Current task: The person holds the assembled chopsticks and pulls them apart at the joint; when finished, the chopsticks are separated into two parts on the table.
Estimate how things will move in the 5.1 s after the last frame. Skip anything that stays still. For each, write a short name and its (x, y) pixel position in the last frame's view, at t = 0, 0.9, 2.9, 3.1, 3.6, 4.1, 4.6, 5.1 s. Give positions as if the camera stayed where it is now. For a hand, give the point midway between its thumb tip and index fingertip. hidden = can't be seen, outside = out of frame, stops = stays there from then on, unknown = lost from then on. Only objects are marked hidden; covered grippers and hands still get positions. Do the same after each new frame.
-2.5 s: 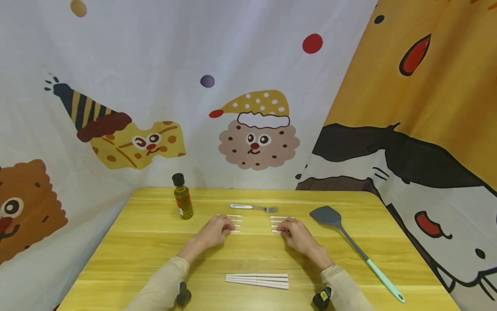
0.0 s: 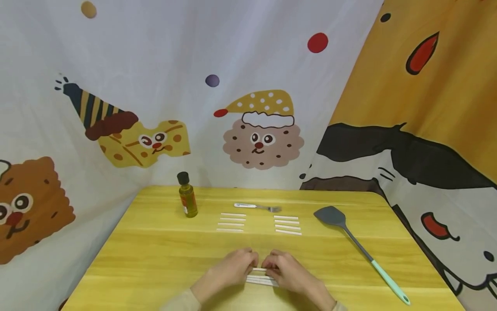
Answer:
white chopstick thin tip half: (248, 269) (247, 249) hidden (191, 211) (201, 221) (221, 224) (231, 231) (231, 237)
white chopstick thick handle half: (273, 270) (273, 251) (327, 232) (309, 229) (309, 233) (298, 235) (291, 237) (288, 238)
left hand: (255, 270) (261, 254) unknown
right hand: (266, 273) (265, 253) (319, 231) (307, 231) (307, 233) (297, 235) (289, 237) (285, 239)

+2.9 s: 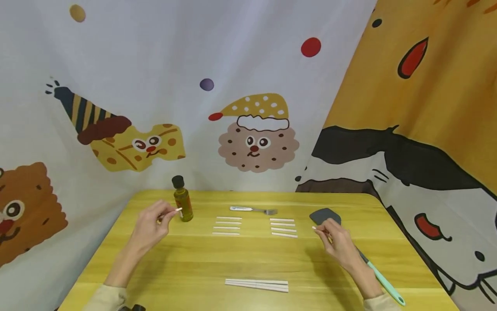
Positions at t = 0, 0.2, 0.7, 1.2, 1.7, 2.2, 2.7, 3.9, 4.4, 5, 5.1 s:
white chopstick thin tip half: hidden (186, 215) (197, 225) (216, 228) (226, 234) (227, 241) (227, 240) hidden (225, 240) stops
white chopstick thick handle half: (322, 234) (305, 231) (304, 235) (294, 238) (287, 239) (284, 241) (284, 240) hidden (285, 241) stops
right hand: (315, 234) (303, 233) (302, 236) (293, 238) (285, 240) (281, 242) (281, 242) (273, 253) (264, 274) (262, 281) (262, 281)

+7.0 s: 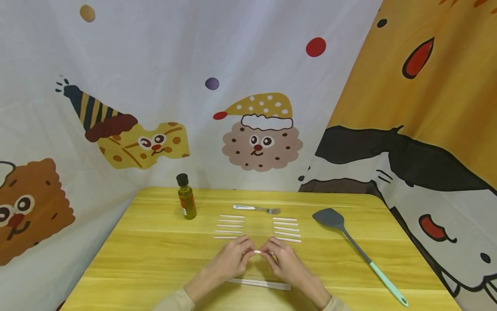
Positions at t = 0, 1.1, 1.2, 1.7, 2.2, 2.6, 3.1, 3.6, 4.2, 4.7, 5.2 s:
white chopstick thin tip half: (246, 252) (210, 229) (206, 226) (214, 229) (219, 232) (225, 239) (227, 246) stops
white chopstick thick handle half: (271, 254) (311, 241) (315, 240) (306, 239) (298, 240) (293, 243) (289, 247) stops

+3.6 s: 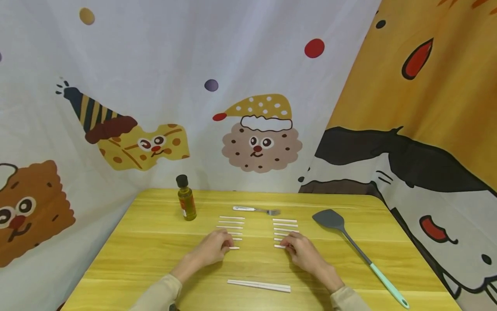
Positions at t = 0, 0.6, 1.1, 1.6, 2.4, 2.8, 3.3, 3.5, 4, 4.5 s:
white chopstick thin tip half: (243, 282) (243, 282) (243, 282) (243, 282) (243, 282) (243, 282) (247, 283) (247, 279) (246, 262) (243, 253)
white chopstick thick handle half: (275, 286) (275, 286) (275, 286) (275, 286) (275, 286) (275, 286) (272, 284) (272, 281) (271, 262) (270, 253)
left hand: (231, 250) (234, 248) (234, 248) (238, 249) (252, 292) (252, 288) (253, 283) (253, 281) (254, 266) (254, 256)
right hand: (285, 248) (285, 247) (285, 248) (280, 248) (268, 290) (267, 289) (265, 285) (265, 282) (266, 263) (262, 255)

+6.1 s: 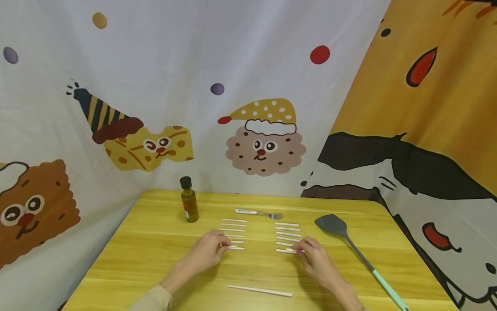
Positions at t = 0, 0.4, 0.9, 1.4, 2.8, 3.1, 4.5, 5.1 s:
white chopstick thick handle half: (297, 251) (293, 254) (289, 256) (288, 256) (285, 248) stops
white chopstick thin tip half: (245, 289) (245, 289) (245, 289) (245, 289) (245, 278) (243, 276) (202, 232) (229, 251)
white chopstick thick handle half: (276, 293) (276, 293) (276, 293) (276, 293) (272, 281) (271, 280) (315, 252) (289, 255)
left hand: (230, 249) (234, 250) (235, 255) (236, 256) (248, 284) (248, 284) (210, 242) (235, 257)
right hand: (297, 252) (292, 255) (287, 257) (286, 259) (269, 288) (269, 287) (316, 258) (289, 261)

